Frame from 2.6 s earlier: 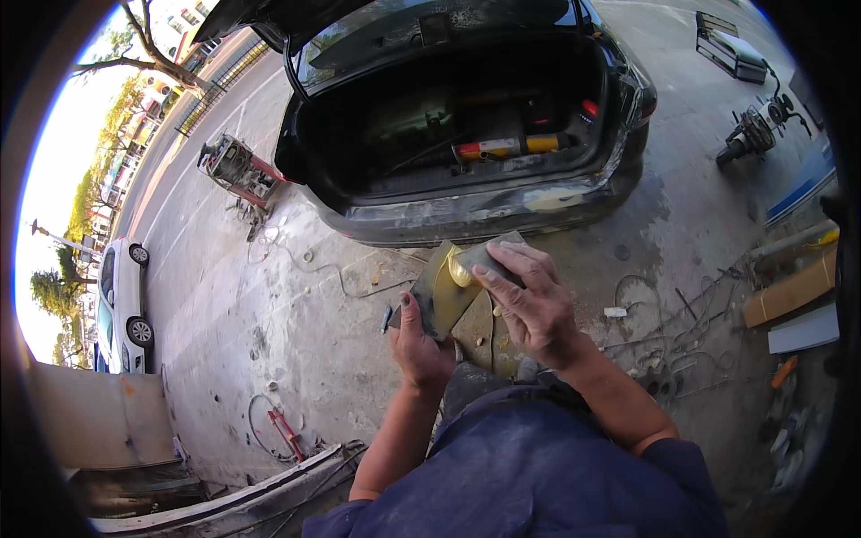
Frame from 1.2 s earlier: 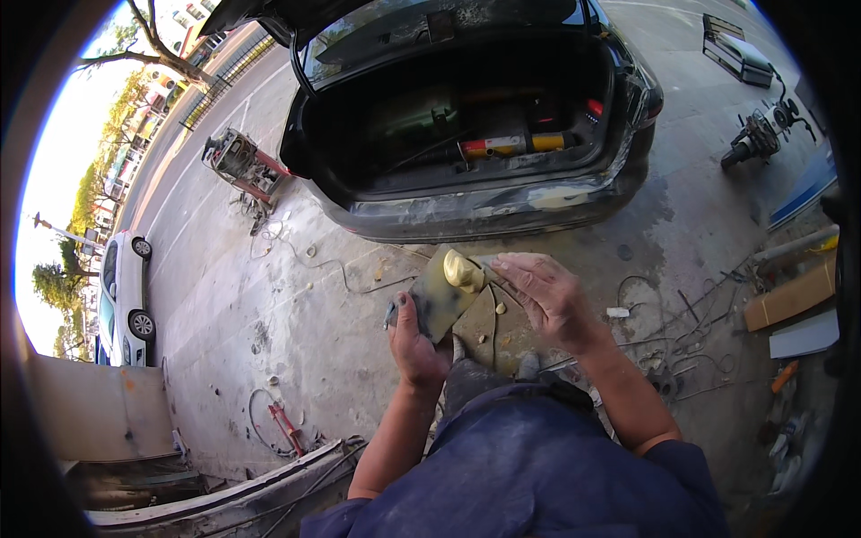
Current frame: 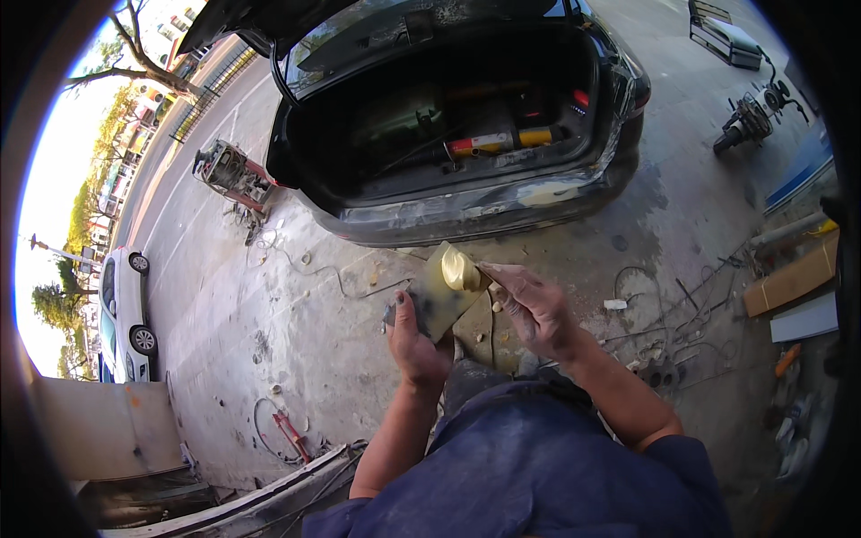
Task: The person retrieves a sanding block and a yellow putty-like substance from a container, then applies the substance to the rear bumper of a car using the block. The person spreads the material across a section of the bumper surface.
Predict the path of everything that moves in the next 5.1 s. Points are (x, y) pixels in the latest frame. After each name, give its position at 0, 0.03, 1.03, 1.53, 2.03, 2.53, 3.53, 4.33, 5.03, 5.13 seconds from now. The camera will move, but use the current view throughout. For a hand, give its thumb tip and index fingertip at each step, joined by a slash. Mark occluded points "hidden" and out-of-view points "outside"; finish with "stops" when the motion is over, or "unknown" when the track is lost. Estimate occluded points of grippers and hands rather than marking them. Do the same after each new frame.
metal putty mixing plate: (443, 291) (440, 288) (433, 280) (440, 292) (424, 262) (413, 224) (382, 227) (382, 233) (349, 215) (349, 221)
flat metal putty spreader: (492, 276) (488, 275) (456, 316) (493, 280) (460, 269) (454, 231) (432, 217) (403, 199) (367, 210) (369, 196)
left hand: (396, 294)/(427, 278) (394, 293)/(425, 277) (402, 302)/(423, 282) (393, 295)/(426, 276) (395, 273)/(422, 259) (382, 230)/(414, 217) (349, 239)/(381, 218) (339, 232)/(367, 219) (326, 224)/(357, 210) (331, 230)/(354, 207)
right hand: (502, 287)/(486, 256) (506, 287)/(491, 257) (490, 328)/(469, 310) (512, 292)/(495, 265) (491, 294)/(472, 271) (479, 255)/(470, 227) (439, 227)/(436, 205) (412, 221)/(408, 187) (383, 232)/(363, 212) (385, 223)/(366, 201)

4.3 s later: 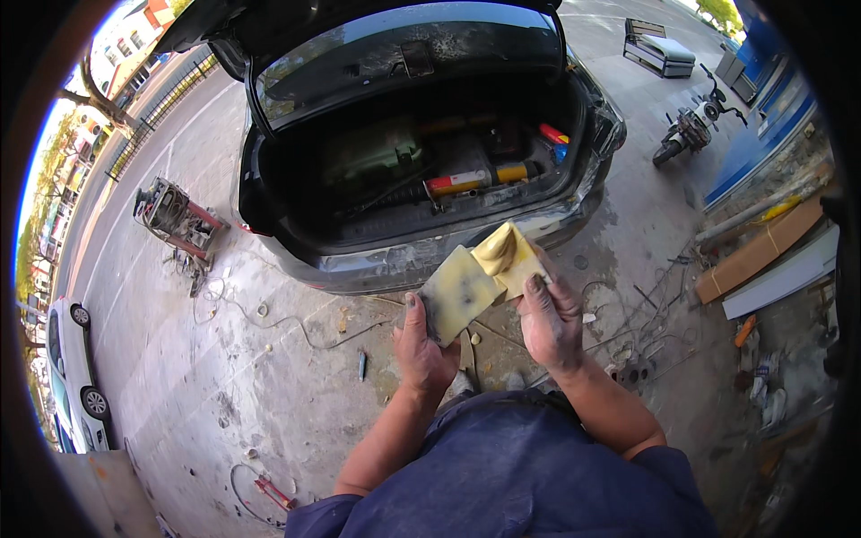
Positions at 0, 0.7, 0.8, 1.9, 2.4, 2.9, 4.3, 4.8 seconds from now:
metal putty mixing plate: (457, 293) (415, 274) (430, 284) (422, 270) (426, 289) (437, 291) (427, 282) (432, 270)
flat metal putty spreader: (510, 261) (455, 271) (457, 255) (452, 292) (447, 287) (483, 260) (533, 234) (520, 237)
left hand: (405, 295)/(431, 278) (392, 288)/(415, 267) (414, 296)/(424, 266) (378, 284)/(405, 264) (415, 308)/(421, 274) (387, 292)/(415, 275) (401, 281)/(413, 274) (407, 265)/(418, 263)
right hand: (523, 284)/(515, 249) (476, 294)/(457, 275) (478, 285)/(459, 262) (459, 327)/(434, 311) (468, 307)/(453, 285) (496, 281)/(486, 247) (531, 242)/(520, 233) (516, 246)/(506, 237)

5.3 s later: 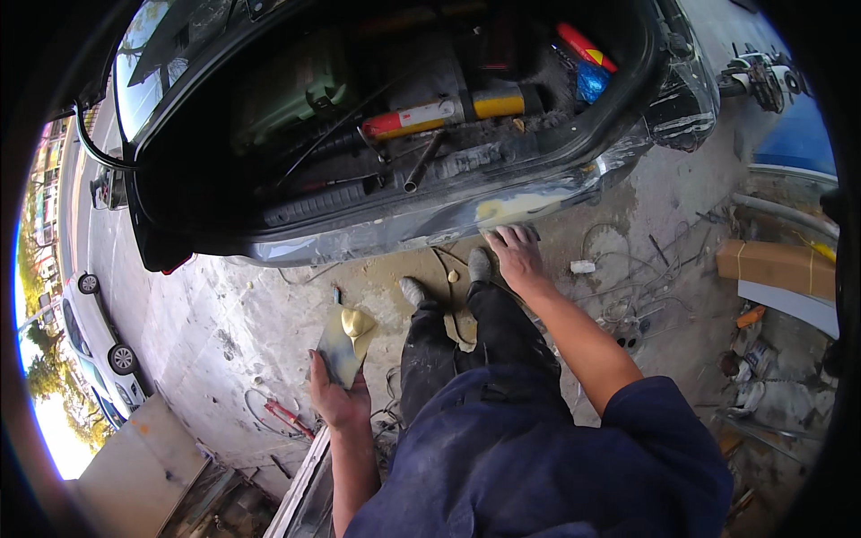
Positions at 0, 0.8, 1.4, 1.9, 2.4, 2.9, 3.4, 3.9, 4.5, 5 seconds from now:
metal putty mixing plate: (344, 344) (349, 348) (347, 346) (354, 345) (359, 343) (361, 338) (357, 345) (342, 349) (346, 352) (349, 350)
flat metal putty spreader: (509, 233) (513, 214) (532, 238) (542, 209) (558, 198) (570, 205) (537, 201) (501, 213) (519, 206) (515, 217)
left hand: (309, 350)/(325, 333) (314, 356)/(330, 341) (311, 351)/(329, 337) (316, 351)/(334, 338) (318, 349)/(338, 334) (323, 343)/(343, 328) (320, 349)/(338, 336) (305, 355)/(324, 341) stops
right hand: (500, 246)/(486, 231) (502, 229)/(492, 214) (526, 249)/(515, 234) (536, 228)/(523, 209) (553, 216)/(543, 196) (565, 221)/(561, 200) (527, 214)/(528, 195) (491, 229)/(491, 206) (509, 220)/(495, 203) (514, 239)/(499, 219)

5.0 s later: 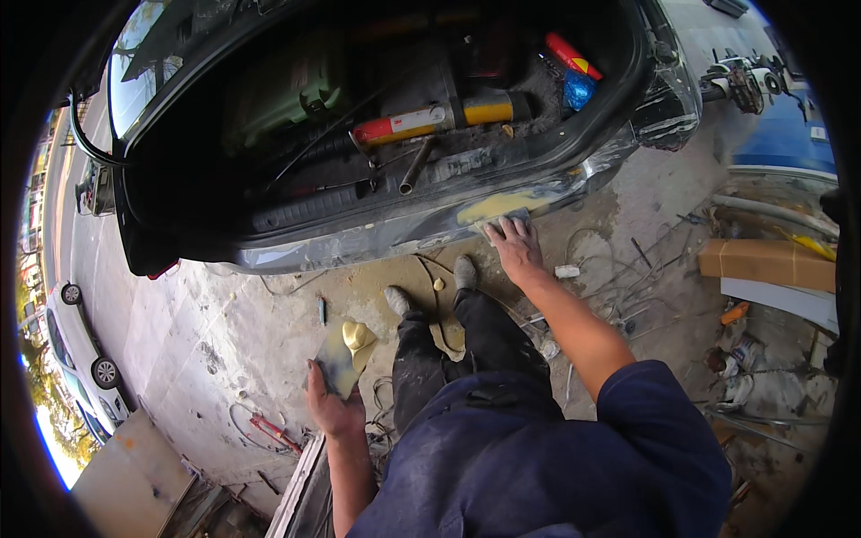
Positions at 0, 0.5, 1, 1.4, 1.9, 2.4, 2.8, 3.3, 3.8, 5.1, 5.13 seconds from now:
metal putty mixing plate: (344, 355) (349, 357) (351, 353) (354, 354) (363, 345) (363, 349) (369, 347) (363, 351) (399, 318) (387, 327) (387, 327)
flat metal putty spreader: (504, 221) (528, 198) (538, 220) (550, 203) (567, 205) (563, 229) (571, 192) (531, 208) (475, 266) (522, 225) (529, 218)
left hand: (307, 362)/(324, 348) (313, 364)/(330, 351) (312, 358)/(330, 343) (315, 357)/(333, 343) (322, 347)/(342, 333) (323, 351)/(342, 338) (328, 349)/(347, 338) (323, 353)/(341, 342) (360, 321)/(383, 305) (344, 326)/(370, 301) (342, 326)/(368, 301)
right hand: (503, 243)/(488, 224) (521, 213)/(508, 196) (539, 237)/(526, 221) (545, 222)/(535, 204) (560, 222)/(553, 203) (559, 240)/(555, 218) (561, 211)/(559, 187) (521, 225)/(522, 199) (489, 265)/(477, 247) (520, 232)/(522, 217) (528, 227)/(531, 213)

